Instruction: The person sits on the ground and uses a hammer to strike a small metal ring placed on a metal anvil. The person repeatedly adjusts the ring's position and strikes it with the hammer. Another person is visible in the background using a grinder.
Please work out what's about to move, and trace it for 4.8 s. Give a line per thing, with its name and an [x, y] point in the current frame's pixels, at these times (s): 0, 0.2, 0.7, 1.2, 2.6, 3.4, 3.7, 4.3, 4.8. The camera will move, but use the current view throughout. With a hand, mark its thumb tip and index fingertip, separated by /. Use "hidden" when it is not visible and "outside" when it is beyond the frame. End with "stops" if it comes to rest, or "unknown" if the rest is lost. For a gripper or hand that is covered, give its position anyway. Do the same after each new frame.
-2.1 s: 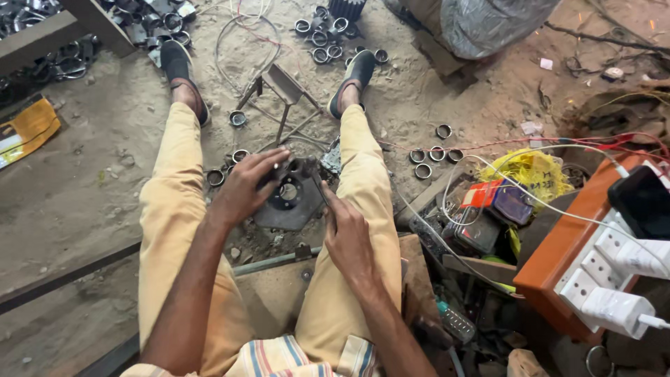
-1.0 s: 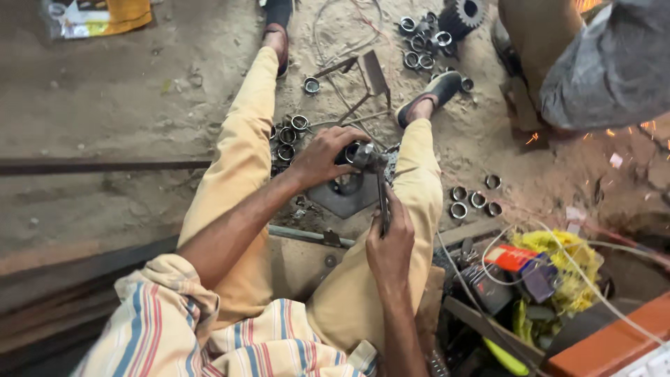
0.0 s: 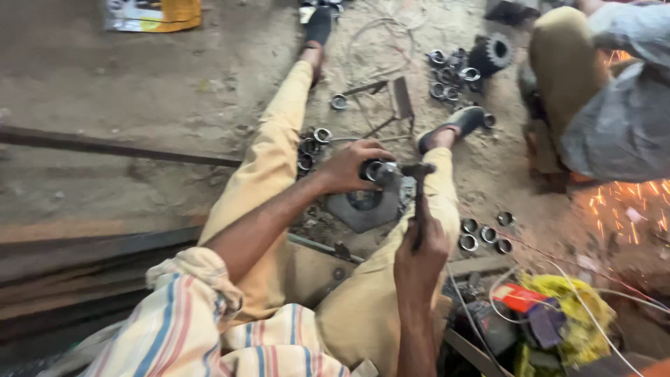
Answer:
ball-peen hammer: [420, 193] [402, 202] stops
left hand: [378, 191]/[394, 160] [380, 190]/[397, 158] [378, 191]/[395, 158] [375, 190]/[393, 157] [377, 148]/[367, 145] [388, 172]/[385, 158] [388, 170]/[384, 154] [390, 181]/[386, 154] [390, 181]/[386, 156]
right hand: [417, 224]/[425, 194] [398, 234]/[406, 202] stops

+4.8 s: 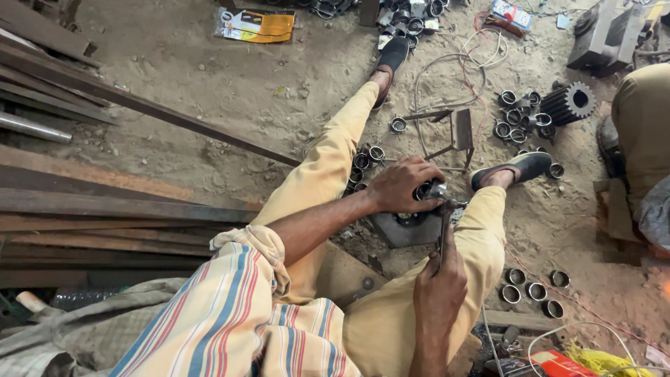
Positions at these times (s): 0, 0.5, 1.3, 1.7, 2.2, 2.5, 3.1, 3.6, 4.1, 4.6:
left hand: [440, 205]/[439, 179] [440, 206]/[439, 179] [440, 207]/[440, 179] [440, 207]/[440, 178] [441, 208]/[440, 179] [441, 207]/[440, 179] [441, 208]/[440, 180] [441, 208]/[440, 181] [438, 199]/[446, 165] [426, 161]/[432, 149]

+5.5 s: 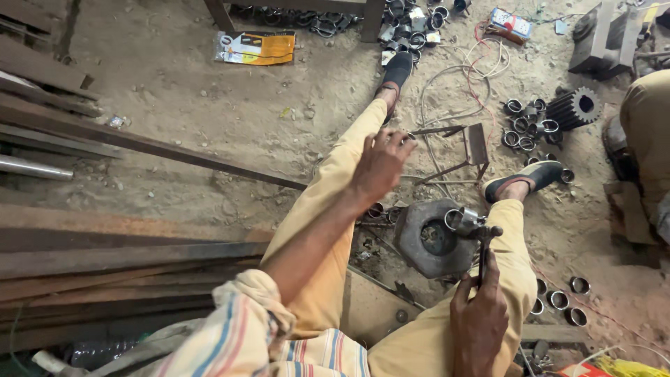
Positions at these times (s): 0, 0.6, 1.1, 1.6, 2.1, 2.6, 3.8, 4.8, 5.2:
ball-peen hammer: [485, 251] [483, 251] [483, 248] [472, 246] [467, 245] [472, 248] stops
left hand: [395, 164]/[415, 144] [353, 138]/[379, 127] [435, 200]/[436, 169] [439, 210]/[451, 180] [438, 223]/[458, 198] [443, 236]/[463, 204] [434, 233]/[459, 202] [430, 232]/[459, 198] [447, 234]/[459, 197]
right hand: [469, 276]/[493, 251] [465, 277]/[492, 254] [472, 274]/[493, 250] [461, 276]/[479, 248] stops

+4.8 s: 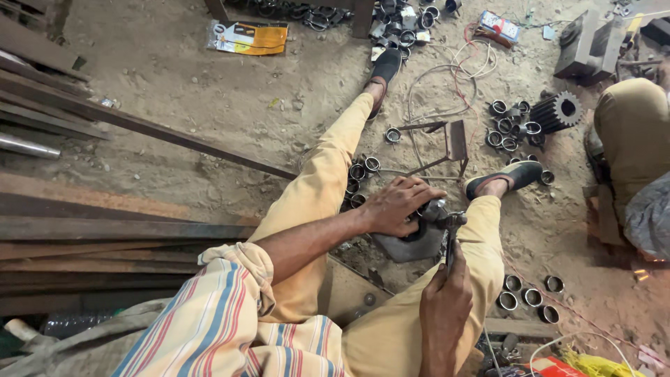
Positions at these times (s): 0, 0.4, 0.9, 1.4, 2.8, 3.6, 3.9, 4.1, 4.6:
ball-peen hammer: [451, 240] [454, 240] [471, 244] [486, 230] [467, 237] [463, 237] [465, 239] [457, 236] [469, 243]
left hand: [415, 224]/[444, 191] [431, 227]/[444, 191] [423, 223]/[441, 194] [424, 222]/[441, 192] [424, 223]/[440, 191] [424, 228]/[439, 193] stops
right hand: [445, 266]/[458, 243] [446, 265]/[459, 242] [463, 266]/[477, 238] [472, 256]/[488, 226] [452, 264]/[471, 234] [449, 267]/[464, 237] [452, 266]/[470, 238] [449, 267]/[463, 239] [454, 270]/[472, 242]

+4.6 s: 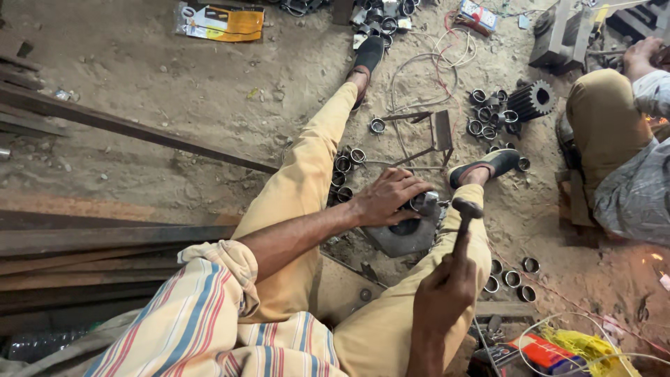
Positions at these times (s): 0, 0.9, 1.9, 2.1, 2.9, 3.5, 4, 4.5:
ball-peen hammer: [463, 232] [448, 221] [456, 228] [458, 230] [455, 230] [445, 227] [451, 226] [455, 227]
right hand: [448, 259]/[466, 232] [439, 256]/[456, 227] [447, 259]/[463, 230] [448, 258]/[465, 230] [445, 258]/[458, 227] [440, 253]/[448, 225] [446, 259]/[455, 227] [446, 256]/[457, 225]

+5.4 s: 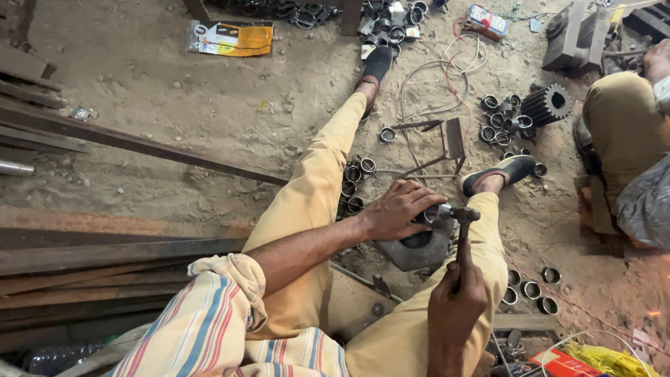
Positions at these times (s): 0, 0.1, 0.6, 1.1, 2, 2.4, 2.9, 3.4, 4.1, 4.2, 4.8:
right hand: [457, 270]/[467, 241] [460, 270]/[472, 243] [459, 270]/[472, 243] [459, 270]/[469, 243] [460, 268]/[471, 242] [455, 267]/[468, 241] [459, 269]/[470, 240] [458, 270]/[467, 240] [460, 272]/[468, 249] [457, 270]/[460, 256] [459, 275]/[479, 247]

